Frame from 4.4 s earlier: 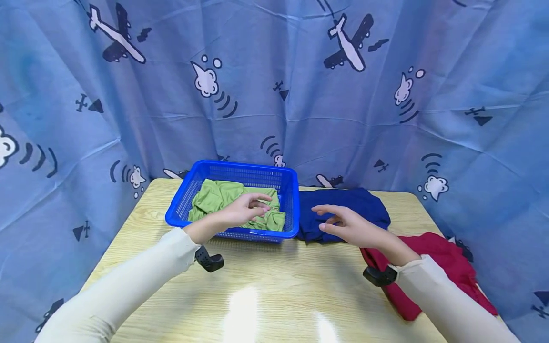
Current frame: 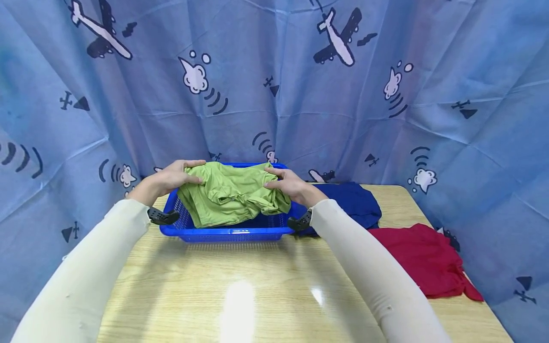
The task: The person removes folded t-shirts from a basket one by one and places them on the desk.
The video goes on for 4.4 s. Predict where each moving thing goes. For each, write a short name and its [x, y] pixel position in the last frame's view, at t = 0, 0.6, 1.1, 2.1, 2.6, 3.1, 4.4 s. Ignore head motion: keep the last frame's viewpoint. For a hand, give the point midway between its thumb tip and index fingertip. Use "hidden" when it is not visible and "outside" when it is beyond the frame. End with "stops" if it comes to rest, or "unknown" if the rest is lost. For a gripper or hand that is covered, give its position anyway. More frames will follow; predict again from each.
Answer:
green t-shirt: [233, 191] [236, 187] [240, 179] [275, 183] [296, 194] [316, 209] [357, 246]
left hand: [215, 171] [215, 165] [217, 156] [245, 159] [263, 169] [281, 184] [323, 225]
right hand: [273, 176] [278, 169] [286, 159] [324, 165] [343, 175] [363, 190] [404, 225]

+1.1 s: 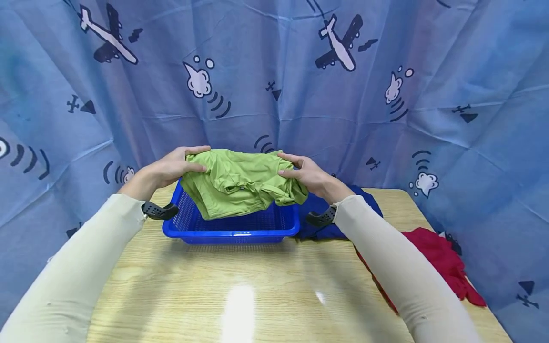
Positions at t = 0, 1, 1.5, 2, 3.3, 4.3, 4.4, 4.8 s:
green t-shirt: [243, 181] [277, 185] [298, 196] [318, 211] [359, 248] [340, 269] [337, 268] [333, 269]
left hand: [219, 158] [247, 161] [265, 172] [283, 186] [325, 227] [303, 247] [300, 245] [296, 245]
right hand: [288, 162] [326, 167] [345, 178] [364, 193] [405, 228] [384, 249] [382, 250] [379, 258]

